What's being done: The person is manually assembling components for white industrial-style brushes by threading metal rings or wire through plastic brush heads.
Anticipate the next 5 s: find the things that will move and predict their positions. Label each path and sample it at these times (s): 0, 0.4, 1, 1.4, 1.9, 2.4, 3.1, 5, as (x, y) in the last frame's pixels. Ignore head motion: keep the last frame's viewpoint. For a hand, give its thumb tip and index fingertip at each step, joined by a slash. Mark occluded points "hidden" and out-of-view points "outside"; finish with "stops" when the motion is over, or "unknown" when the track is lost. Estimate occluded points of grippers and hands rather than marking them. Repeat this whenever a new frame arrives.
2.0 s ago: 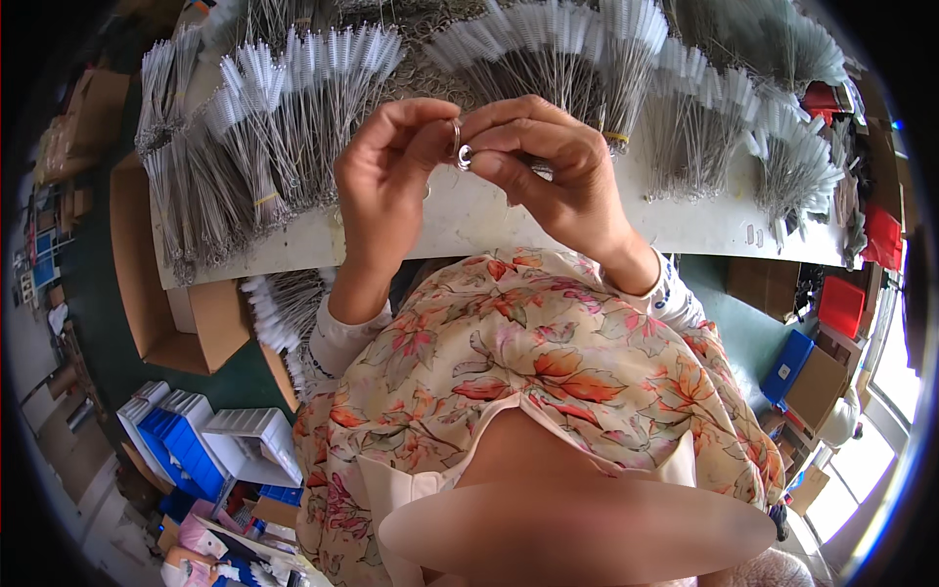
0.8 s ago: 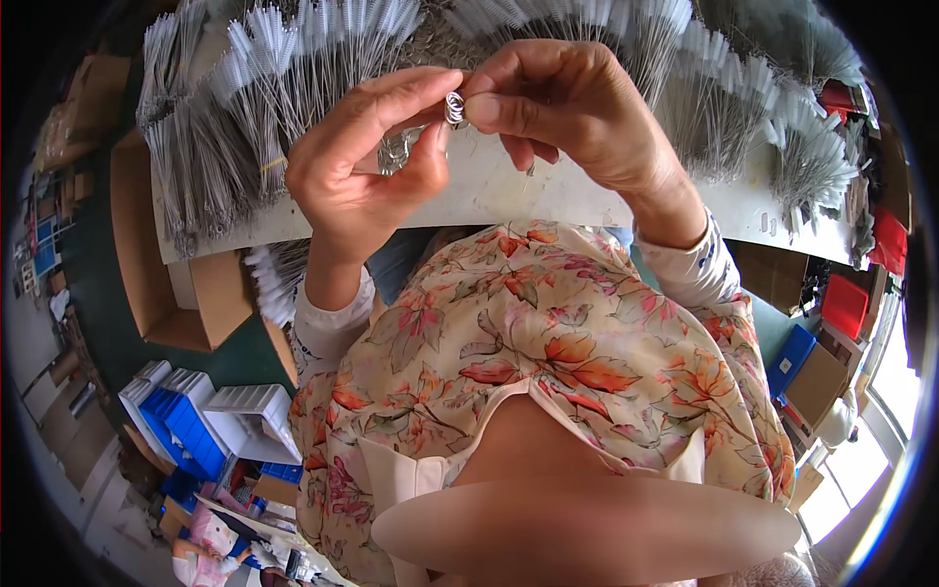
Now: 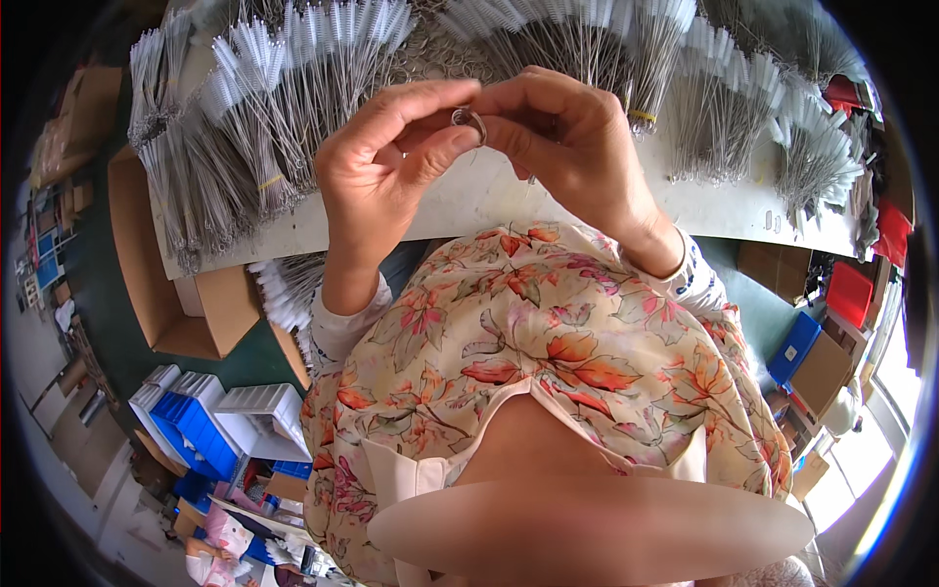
metal split ring: (469, 128) (453, 119) (461, 114) (457, 140) (467, 113) (468, 131) (464, 127) (416, 196)
bunch of white wire brushes: (531, 164) (587, 141) (582, 168) (605, 152) (561, 175) (551, 169) (535, 168) (532, 198)
left hand: (467, 129)/(457, 85) (449, 108)/(452, 93) (440, 98)/(462, 88) (455, 151)/(467, 113) (460, 127)/(473, 80) (469, 148)/(488, 103) (456, 147)/(476, 104) (198, 159)/(196, 166)
right hand: (481, 127)/(479, 113) (520, 127)/(520, 113) (476, 173)/(474, 157) (489, 186)/(486, 176) (518, 118)/(500, 134) (513, 151)/(504, 143) (499, 146)/(489, 146) (816, 263)/(810, 261)

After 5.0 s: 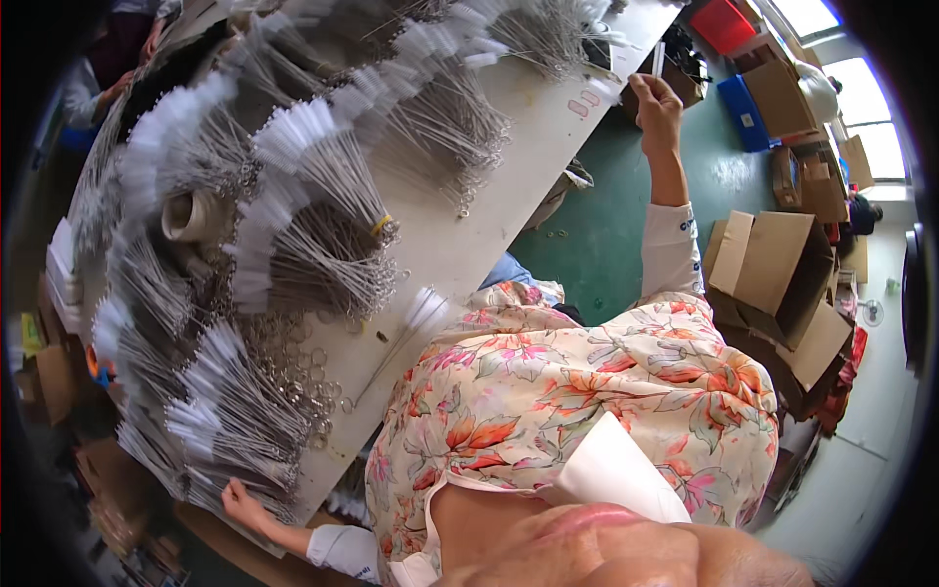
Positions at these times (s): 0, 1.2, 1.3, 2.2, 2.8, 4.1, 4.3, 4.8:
metal split ring: (348, 405) (348, 405) (348, 405) (348, 405) hidden hidden (342, 394) (318, 401)
bunch of white wire brushes: (399, 340) (399, 340) (399, 340) (399, 340) (399, 340) (399, 340) (384, 351) (368, 385)
bunch of white wire brushes: (657, 70) (484, 61) (483, 58) (358, 9) (220, 400) (497, 203) (417, 295) (383, 378)
left hand: (231, 478)/(234, 482) (206, 494)/(205, 481) (208, 495)/(206, 482) (211, 458)/(210, 434) (220, 324)/(208, 332) (339, 394)/(330, 398) (339, 392)/(334, 398) (317, 423)/(314, 412)
right hand: (631, 74)/(628, 78) (486, 74)/(490, 70) (481, 69)/(485, 64) (358, 11)/(365, 6) (214, 307)/(187, 295) (448, 252)/(440, 251) (389, 346)/(382, 343) (363, 395)/(374, 393)

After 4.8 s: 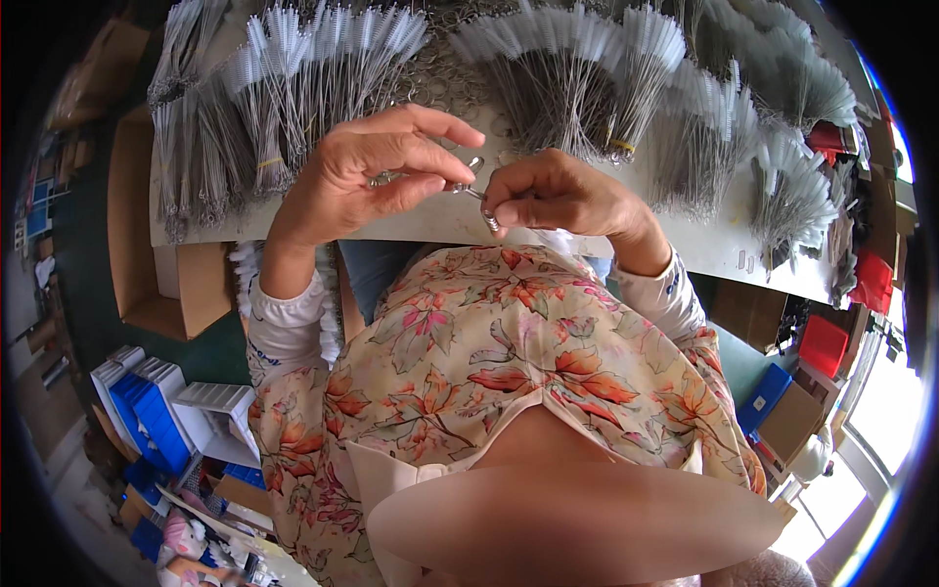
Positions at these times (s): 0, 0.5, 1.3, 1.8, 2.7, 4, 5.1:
metal split ring: (472, 167) (474, 193) (475, 123) (441, 116) (361, 112) hidden hidden
bunch of white wire brushes: (514, 217) (523, 237) (498, 167) (467, 154) (363, 164) hidden hidden
bunch of white wire brushes: (528, 229) (540, 244) (514, 154) (500, 140) (384, 151) hidden hidden
left hand: (437, 178)/(458, 169) (454, 197)/(464, 193) (448, 128)/(468, 86) (431, 99)/(451, 67) (320, 99)/(360, 96) (339, 252)/(346, 238) outside
right hand: (499, 217)/(492, 226) (507, 232)/(503, 246) (507, 122)/(481, 123) (485, 120)/(473, 104) (393, 152)/(387, 135) (447, 154)/(442, 145) outside

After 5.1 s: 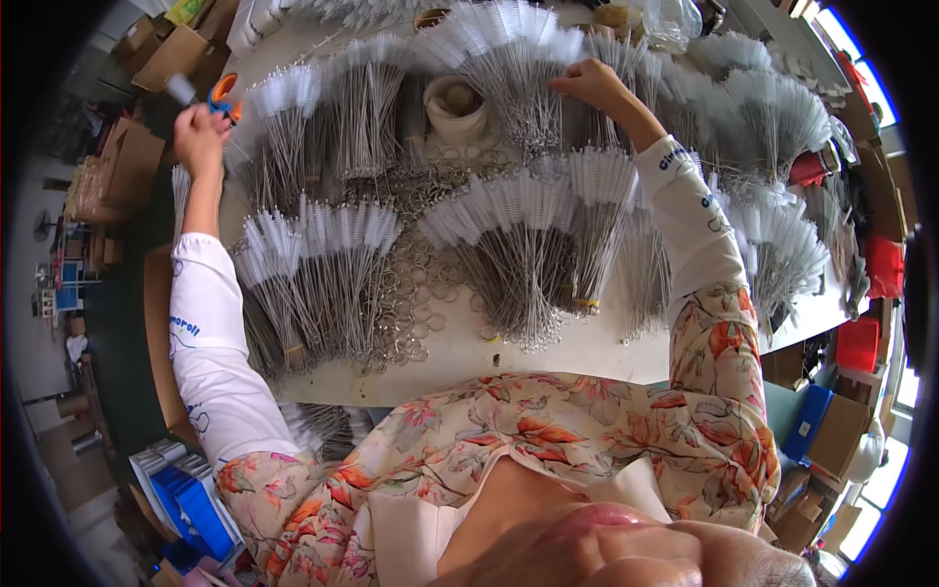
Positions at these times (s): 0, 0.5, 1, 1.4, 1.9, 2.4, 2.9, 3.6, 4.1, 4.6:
bunch of white wire brushes: (195, 109) (314, 106) (207, 104) (203, 233) (228, 291) (370, 176) (375, 321) (480, 370) (651, 348) (604, 357)
left hand: (211, 104)/(215, 107) (351, 104)/(341, 110) (215, 93)/(228, 78) (211, 251)/(234, 236) (242, 315)/(267, 307) (416, 227)/(419, 194) (417, 281)/(401, 276) (468, 411)/(460, 354) (466, 294)/(468, 277) (410, 263)/(405, 261)
right hand: (550, 84)/(565, 88) (570, 59)/(559, 64) (677, 97)/(687, 98) (732, 51)/(726, 54) (618, 48)/(628, 50) (475, 137)/(448, 139) (520, 234)/(482, 215) (471, 368)/(469, 368) (576, 357)/(576, 356) (553, 346)/(554, 346)

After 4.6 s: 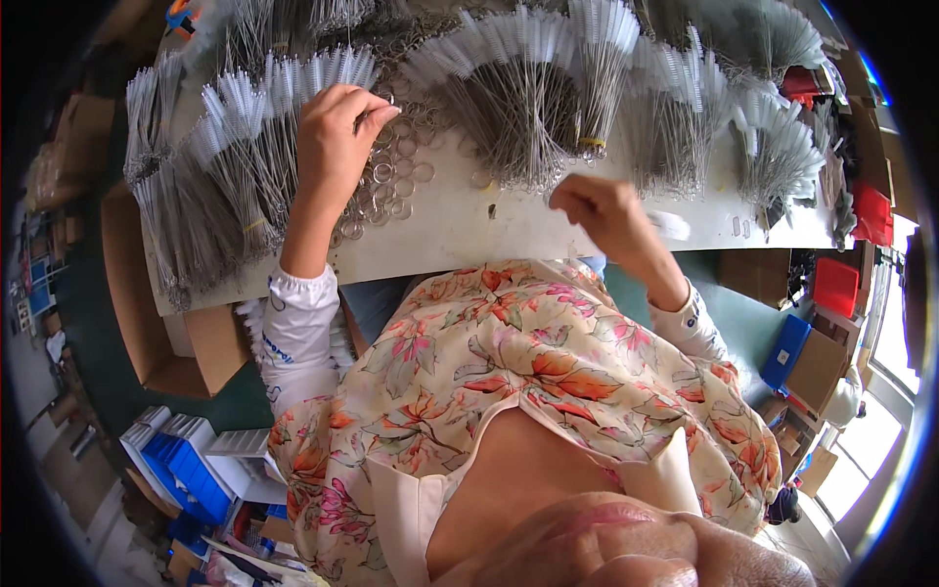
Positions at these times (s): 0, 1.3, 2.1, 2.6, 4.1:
bunch of white wire brushes: (624, 214) (489, 184) (475, 184) (471, 174) (488, 212)
metal split ring: (387, 104) (430, 150) (418, 148) (412, 142) (356, 221)
left hand: (390, 108)/(384, 105) (411, 170)/(405, 122) (392, 157)/(397, 112) (396, 156)/(400, 114) (188, 204)/(193, 210)
right hand: (564, 200)/(563, 203) (443, 173)/(436, 169) (437, 173)/(432, 168) (443, 164)/(433, 155) (710, 118)/(711, 115)

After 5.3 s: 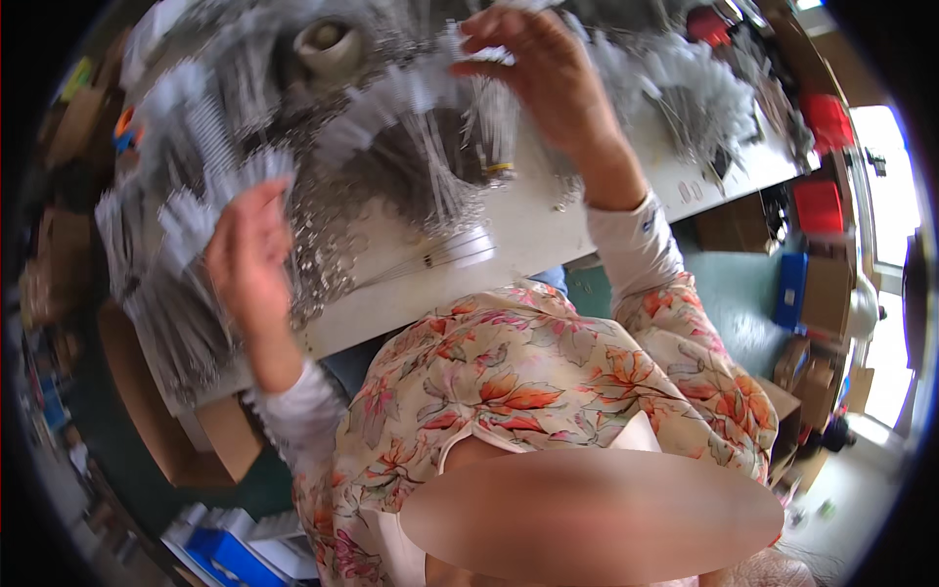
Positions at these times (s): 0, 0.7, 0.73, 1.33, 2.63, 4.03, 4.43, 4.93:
bunch of white wire brushes: (425, 260) (425, 260) (425, 260) (425, 260) (420, 264) (373, 245) (374, 243) (362, 225)
metal split ring: hidden hidden hidden hidden (379, 236) (378, 159) (370, 138) (359, 120)
bunch of white wire brushes: (227, 183) (390, 168) (390, 199) (492, 264) (417, 265) (373, 229) (353, 234) (356, 236)
left hand: (246, 202)/(273, 181) (380, 246)/(279, 157) (364, 258)/(217, 147) (422, 289)/(402, 272) (343, 264)/(337, 235) (300, 220)/(314, 204) (305, 211)/(316, 198) (284, 207)/(302, 195)
right hand: (526, 19)/(500, 28) (399, 160)/(385, 175) (386, 188)/(379, 201) (468, 258)/(464, 260) (377, 252)/(373, 263) (356, 199)/(349, 197) (391, 305)/(371, 297) (393, 333)/(387, 333)

